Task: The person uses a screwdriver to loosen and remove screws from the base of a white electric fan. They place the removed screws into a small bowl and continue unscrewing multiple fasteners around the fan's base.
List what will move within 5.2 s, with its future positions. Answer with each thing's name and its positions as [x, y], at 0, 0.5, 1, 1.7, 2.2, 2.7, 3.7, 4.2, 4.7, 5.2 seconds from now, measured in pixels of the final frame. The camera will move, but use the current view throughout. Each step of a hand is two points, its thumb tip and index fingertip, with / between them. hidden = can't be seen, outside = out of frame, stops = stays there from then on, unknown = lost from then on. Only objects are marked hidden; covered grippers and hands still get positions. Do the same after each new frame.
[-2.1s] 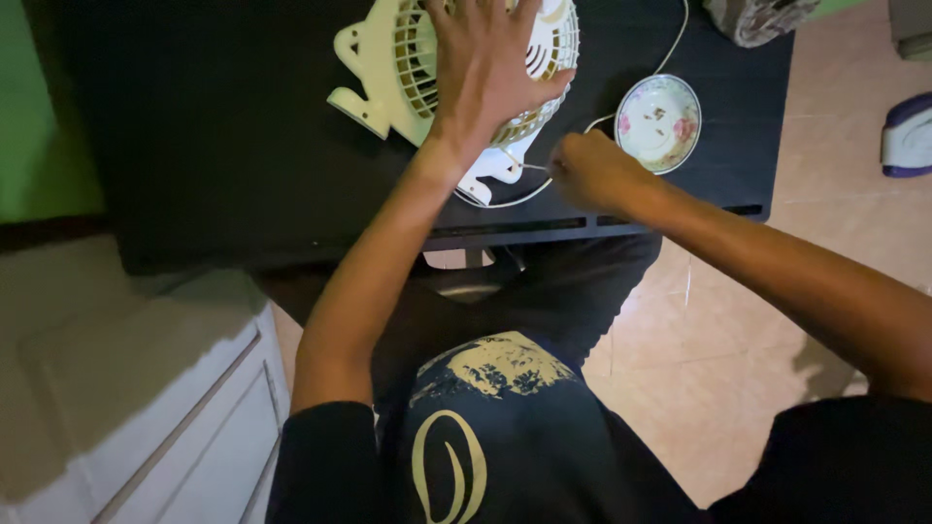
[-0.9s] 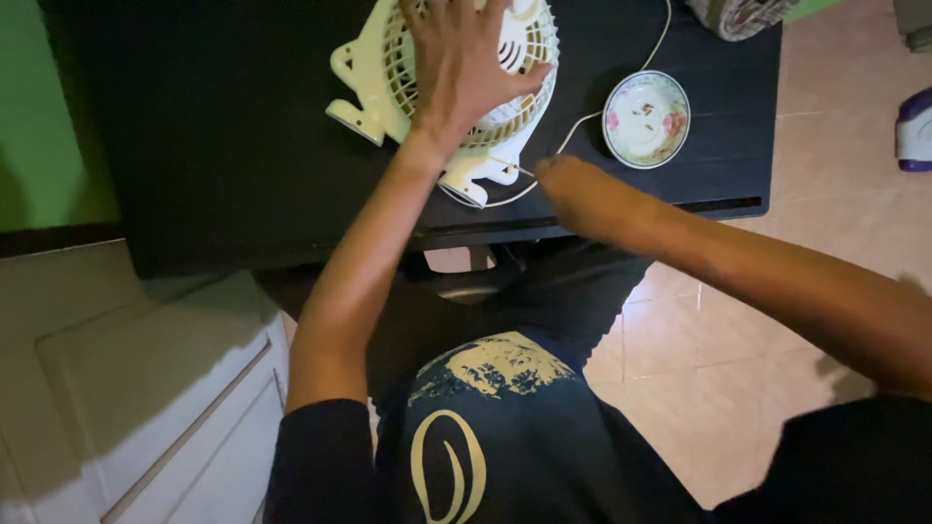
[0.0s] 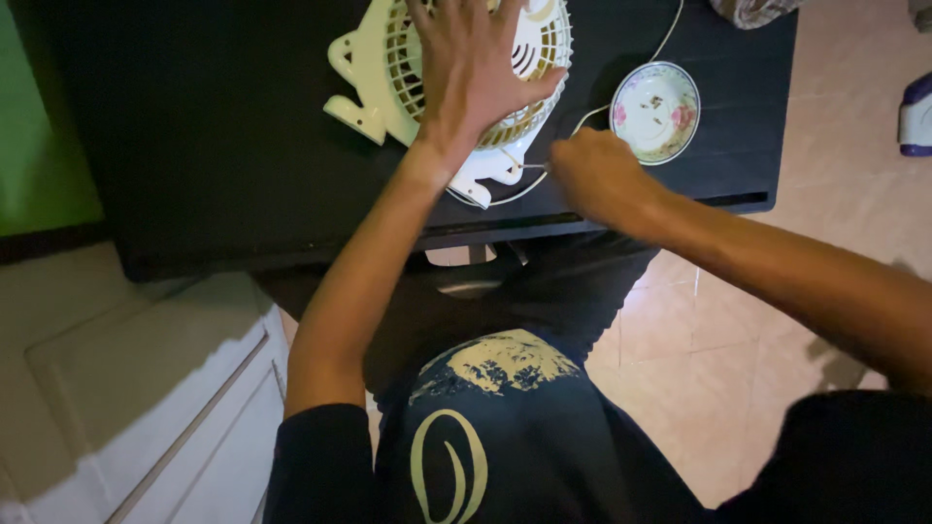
white electric fan: [463, 61] [464, 58] [462, 58] [460, 58] [461, 58] [459, 60] [463, 58] [465, 57] [483, 64] [508, 30]
screwdriver: [549, 167] [542, 167] [540, 160] [546, 165] [537, 167] [540, 167] [540, 165] [539, 165] [610, 174] [564, 133]
right hand: [565, 176]/[571, 173] [583, 191]/[591, 190] [553, 177]/[562, 178] [572, 183]/[573, 181] [564, 190]/[564, 185] [548, 173]/[563, 184] [554, 180]/[560, 184] [561, 189]/[564, 186] [622, 178]/[605, 194] [556, 144]/[536, 128]

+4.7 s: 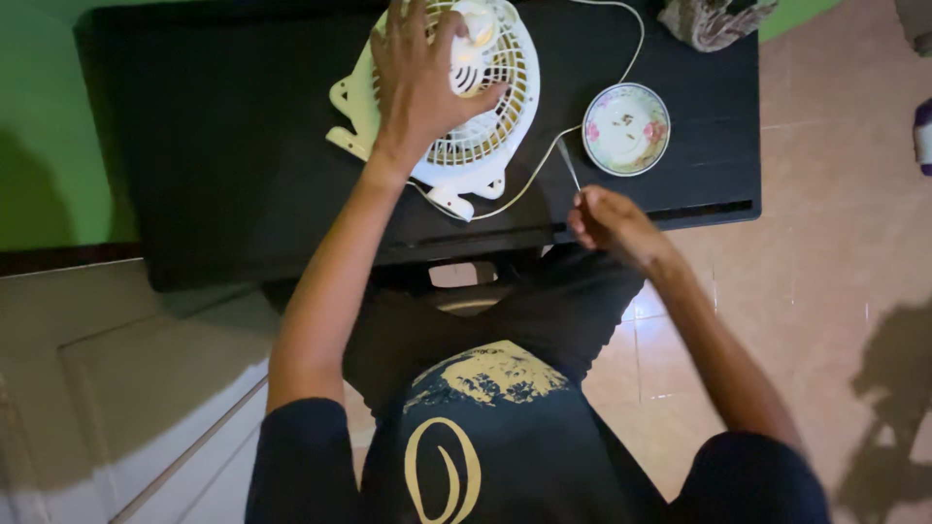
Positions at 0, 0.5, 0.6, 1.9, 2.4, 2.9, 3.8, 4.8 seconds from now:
white electric fan: [447, 93] [469, 62] [462, 62] [470, 64] [476, 77] [462, 81] [461, 92] [454, 97]
screwdriver: [578, 188] [540, 152] [539, 145] [542, 161] [645, 100] [636, 106] [575, 90] [557, 92]
left hand: [501, 87]/[456, 34] [500, 159]/[509, 129] [492, 157]/[503, 124] [464, 142]/[472, 133] [512, 55]/[492, 12] [528, 84]/[512, 20] [526, 110]/[521, 48] [527, 114]/[520, 51]
right hand: [588, 191]/[576, 207] [531, 162]/[515, 149] [531, 153]/[509, 138] [530, 169]/[513, 169] [637, 114]/[648, 114] [642, 115]/[644, 116] [553, 107]/[553, 106] [544, 114]/[545, 108]

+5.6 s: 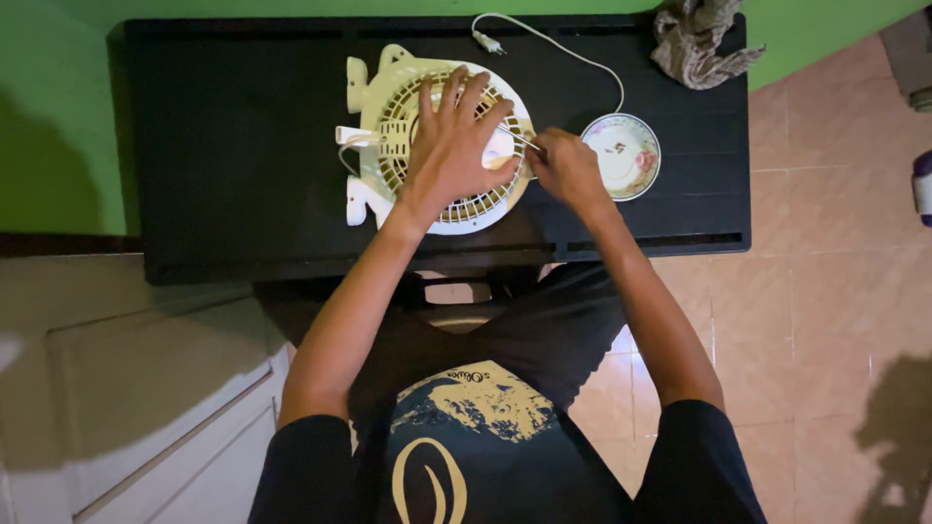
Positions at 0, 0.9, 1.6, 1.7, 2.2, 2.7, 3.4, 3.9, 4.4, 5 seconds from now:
screwdriver: [536, 147] [605, 151] [566, 155] [566, 155] [566, 155] [565, 154] [560, 155] [533, 152] [542, 149] [533, 150]
right hand: [529, 152]/[533, 151] [608, 162]/[611, 148] [587, 162]/[575, 154] [586, 162]/[574, 153] [592, 168]/[578, 157] [587, 166]/[581, 157] [580, 168]/[586, 164] [550, 161]/[551, 159] [561, 150]/[566, 149] [559, 144]/[559, 140]

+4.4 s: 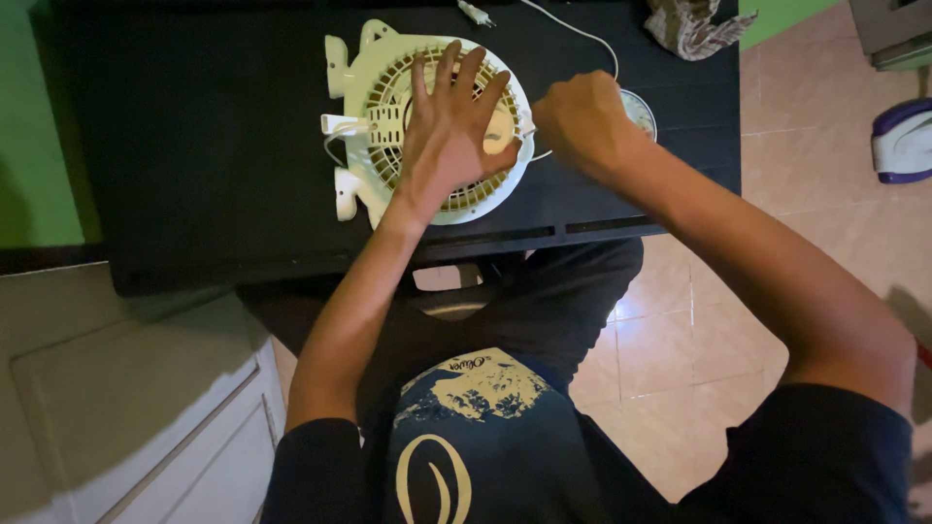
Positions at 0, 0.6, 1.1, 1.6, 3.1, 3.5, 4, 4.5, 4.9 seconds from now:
screwdriver: [534, 130] [527, 131] [513, 127] [528, 131] [519, 135] [527, 130] [533, 135] [524, 132] [522, 134]
right hand: [555, 130]/[559, 129] [554, 124]/[554, 120] [537, 123]/[537, 116] [552, 123]/[545, 109] [543, 138]/[543, 129] [545, 134]/[540, 114] [550, 138]/[550, 130] stops

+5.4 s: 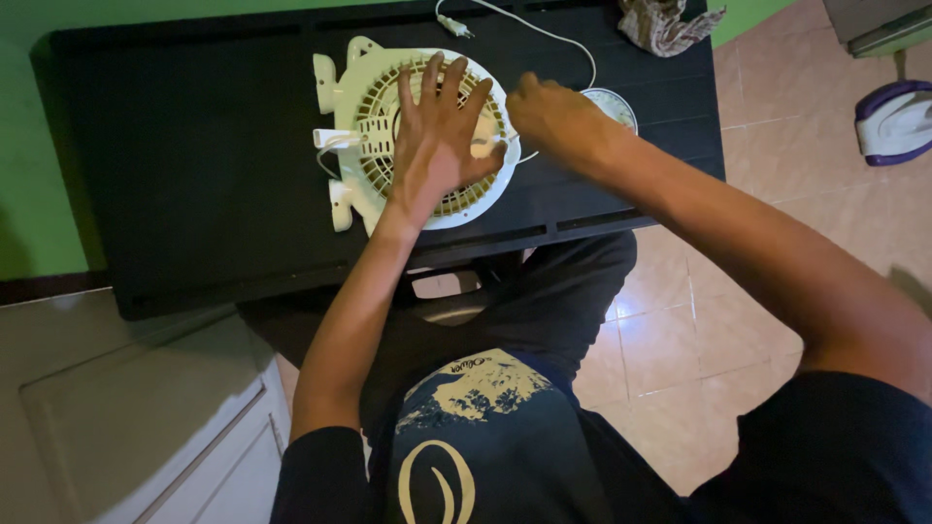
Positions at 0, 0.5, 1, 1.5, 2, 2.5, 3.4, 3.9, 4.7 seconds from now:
right hand: [534, 126]/[521, 110] [529, 136]/[525, 130] [528, 135]/[528, 126] [534, 139]/[535, 136] [538, 132]/[535, 125] [526, 141]/[522, 126] [538, 135]/[542, 126] [539, 136]/[538, 134] [551, 149]/[546, 143]

